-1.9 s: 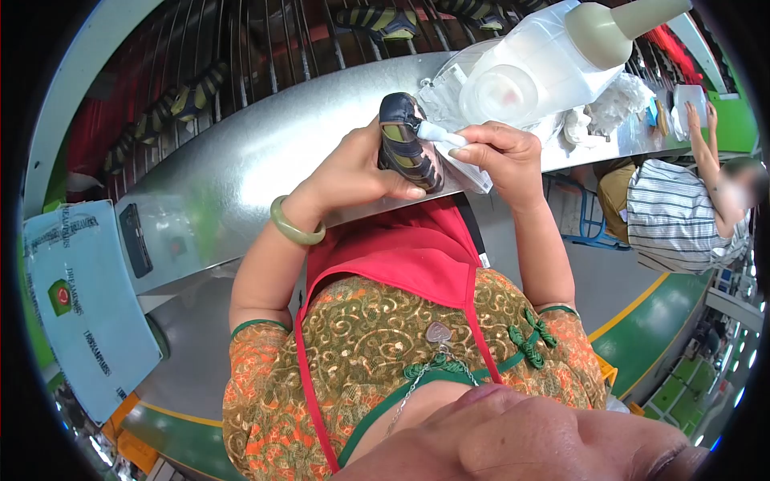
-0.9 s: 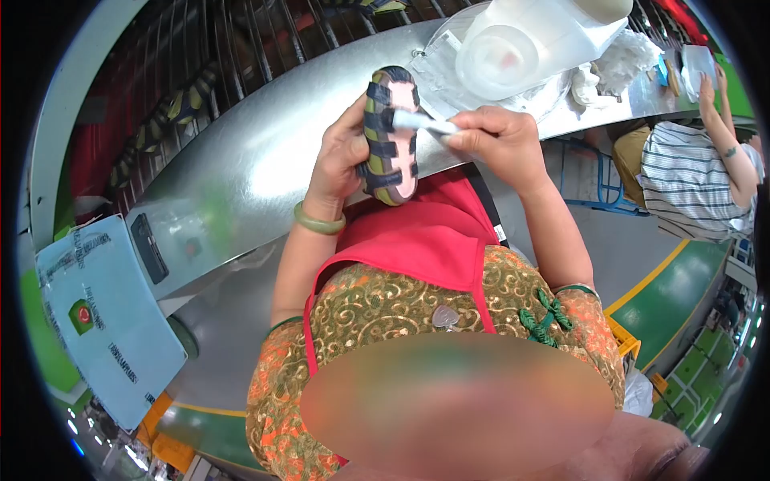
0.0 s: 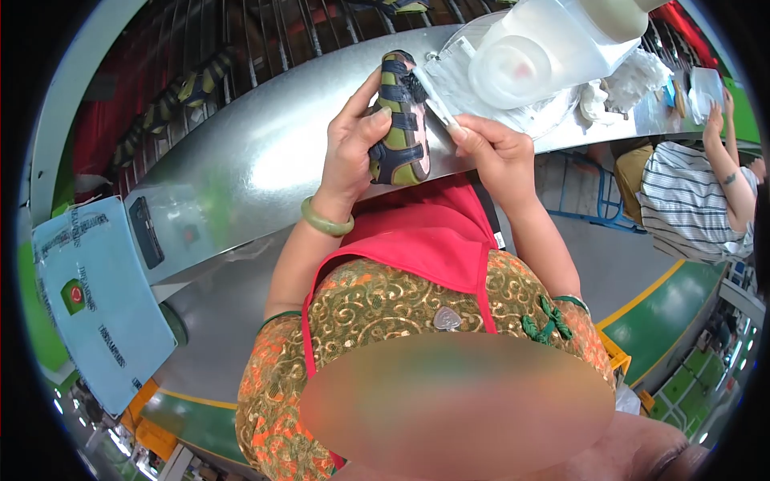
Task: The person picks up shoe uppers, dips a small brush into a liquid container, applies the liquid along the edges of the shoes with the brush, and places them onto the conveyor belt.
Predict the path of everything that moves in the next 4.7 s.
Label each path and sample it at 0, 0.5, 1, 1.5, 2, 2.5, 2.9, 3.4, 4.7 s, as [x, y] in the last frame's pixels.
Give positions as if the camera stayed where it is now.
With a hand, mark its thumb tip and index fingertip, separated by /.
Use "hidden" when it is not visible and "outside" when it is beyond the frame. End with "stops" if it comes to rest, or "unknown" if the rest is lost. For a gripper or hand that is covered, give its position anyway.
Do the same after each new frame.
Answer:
small white brush with black bristles: [443, 108] [437, 124] [436, 141] [478, 122] [446, 88] [448, 134] [442, 141] [443, 133] [446, 150]
navy and olive sandal upper: [401, 119] [391, 120] [387, 119] [335, 106] [375, 119] [375, 121] [372, 123] [379, 131] [399, 161]
left hand: [382, 109]/[386, 74] [366, 100]/[387, 79] [354, 89]/[387, 84] [305, 105]/[343, 65] [394, 115]/[360, 82] [388, 114]/[365, 89] [386, 120]/[362, 92] [396, 130]/[379, 95] [399, 210]/[413, 155]
right hand: [456, 132]/[452, 123] [454, 141]/[454, 128] [452, 149]/[450, 135] [482, 134]/[481, 122] [464, 114]/[456, 105] [461, 149]/[458, 137] [456, 157]/[454, 144] [454, 150]/[450, 132] [457, 153]/[455, 140]

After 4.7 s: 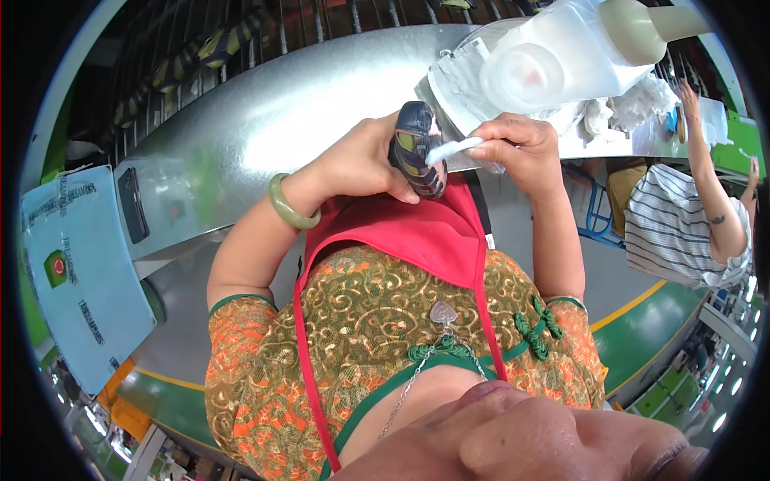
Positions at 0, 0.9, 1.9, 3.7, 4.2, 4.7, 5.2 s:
small white brush with black bristles: [464, 144] [483, 114] [506, 123] [560, 112] [559, 107] [565, 102] [539, 98]
navy and olive sandal upper: [417, 149] outside hidden hidden hidden hidden hidden
navy and olive sandal upper: hidden hidden hidden [291, 91] [342, 107] [384, 84] [442, 79]
left hand: [412, 197]/[432, 145] outside outside/[281, 479] [317, 120]/[319, 97] [383, 121]/[342, 72] [426, 101]/[388, 48] [454, 79]/[435, 44]
right hand: [475, 149]/[474, 136] [484, 133]/[478, 123] [512, 148]/[506, 140] [567, 128]/[572, 135] [571, 120]/[576, 122] [576, 114]/[560, 120] [544, 122]/[534, 118]

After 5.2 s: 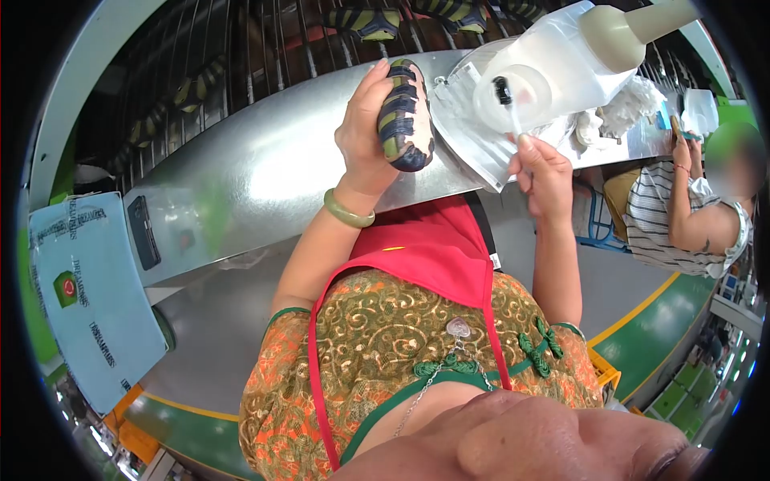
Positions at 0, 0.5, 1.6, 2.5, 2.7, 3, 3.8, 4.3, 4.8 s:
small white brush with black bristles: [515, 118] [456, 147] [470, 109] [471, 153] [475, 157] [481, 149] [478, 153] [479, 152] [471, 146]
navy and olive sandal upper: [405, 115] [414, 109] [432, 146] [423, 131] [427, 136] [430, 140] [432, 150] [425, 165] [417, 171]
left hand: [419, 113]/[393, 81] [410, 94]/[398, 74] [438, 134]/[426, 110] [433, 131]/[419, 93] [435, 137]/[425, 98] [440, 143]/[429, 102] [436, 189]/[440, 137] [423, 214]/[446, 158] [403, 173]/[429, 128]
right hand: [521, 144]/[511, 140] [473, 173]/[467, 159] [484, 137]/[485, 126] [478, 177]/[478, 160] [482, 179]/[483, 162] [484, 178]/[486, 161] [480, 171]/[484, 155] [483, 166]/[486, 150] [480, 163]/[482, 149]

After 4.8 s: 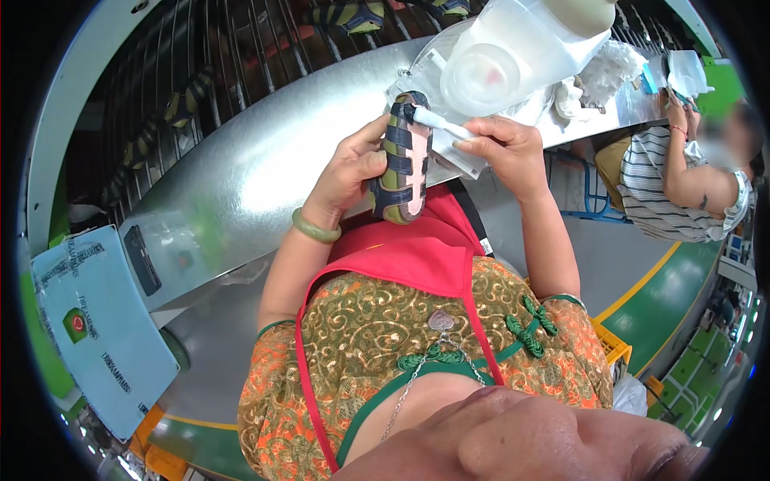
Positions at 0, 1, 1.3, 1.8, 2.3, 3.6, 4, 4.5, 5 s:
small white brush with black bristles: [454, 129] [425, 116] [431, 116] [430, 148] [428, 138] [409, 161] [441, 123] [417, 109] [427, 145]
navy and olive sandal upper: [403, 158] [387, 143] [386, 149] [380, 146] [376, 148] [362, 154] [313, 132] [350, 157] [358, 158]
left hand: [388, 159]/[411, 115] [383, 142]/[370, 92] [380, 144]/[377, 98] [362, 130]/[372, 100] [356, 127]/[371, 100] [334, 127]/[368, 125] [329, 171]/[327, 103] [367, 144]/[327, 129] [369, 141]/[341, 126]
right hand: [465, 144]/[465, 130] [441, 142]/[438, 134] [446, 135]/[448, 121] [443, 165]/[444, 149] [442, 158]/[443, 145] [428, 149]/[424, 141] [450, 148]/[445, 133] [436, 138]/[428, 129] [443, 159]/[438, 145]

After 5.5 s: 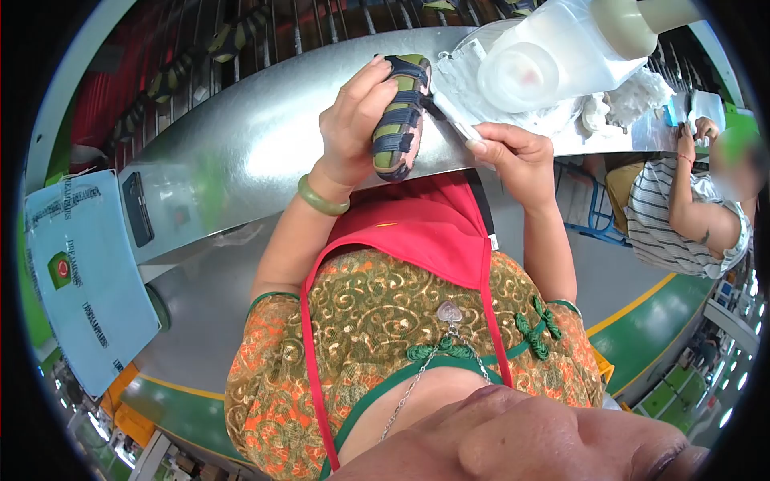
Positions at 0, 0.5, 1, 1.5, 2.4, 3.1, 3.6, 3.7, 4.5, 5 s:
small white brush with black bristles: [461, 126] [449, 128] [449, 142] [462, 124] [516, 118] [549, 101] [550, 97] [545, 96] [470, 108] [479, 77]
navy and olive sandal upper: [401, 117] [399, 116] [398, 114] [338, 59] outside hidden hidden hidden hidden hidden
navy and olive sandal upper: hidden hidden hidden hidden hidden [244, 30] [368, 86] [393, 88] [435, 86] [446, 104]
left hand: [411, 110]/[395, 83] [410, 116]/[394, 82] [415, 118]/[394, 79] [373, 81]/[348, 47] [300, 2]/outside [264, 36]/[261, 16] [406, 97]/[370, 49] [416, 97]/[389, 53] [441, 79]/[427, 50] [454, 97]/[443, 68]
right hand: [473, 146]/[472, 133] [465, 149]/[465, 134] [461, 154]/[460, 138] [471, 140]/[470, 127] [518, 135]/[517, 122] [565, 116]/[568, 113] [562, 110]/[546, 115] [555, 113]/[547, 113] [486, 131]/[481, 117] [491, 106]/[489, 97]

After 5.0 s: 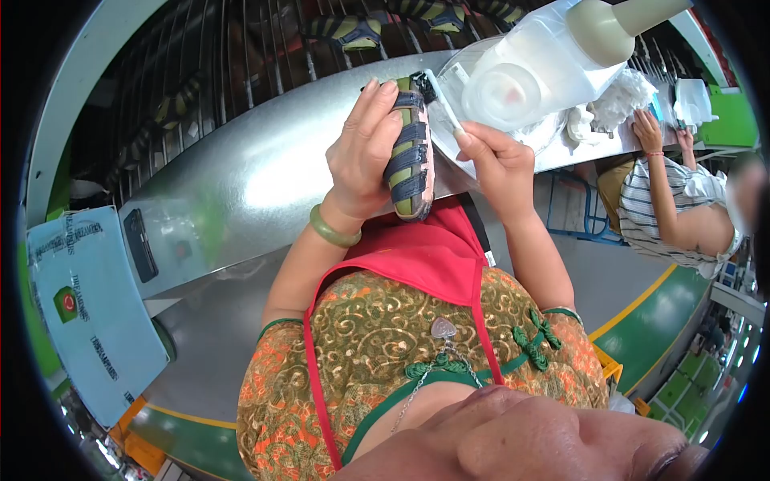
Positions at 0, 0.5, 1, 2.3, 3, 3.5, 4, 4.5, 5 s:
small white brush with black bristles: [446, 108] [442, 139] [446, 139] [470, 145] [464, 119] [434, 148] [442, 132] [430, 172] [427, 183]
navy and olive sandal upper: [409, 148] [393, 132] [401, 133] [421, 152] [406, 163] [389, 144] [393, 158] [381, 152] [382, 157]
left hand: [419, 137]/[400, 112] [401, 123]/[382, 98] [404, 126]/[390, 97] [423, 208]/[435, 137] [381, 158]/[407, 109] [376, 142]/[372, 94] [384, 150]/[391, 106] [362, 130]/[382, 108] [360, 127]/[391, 126]
right hand: [461, 138]/[459, 127] [459, 162]/[457, 146] [460, 163]/[458, 147] [474, 158]/[478, 142] [472, 153]/[471, 139] [450, 174]/[442, 165] [456, 153]/[457, 139] [448, 189]/[449, 175] [443, 186]/[442, 172]

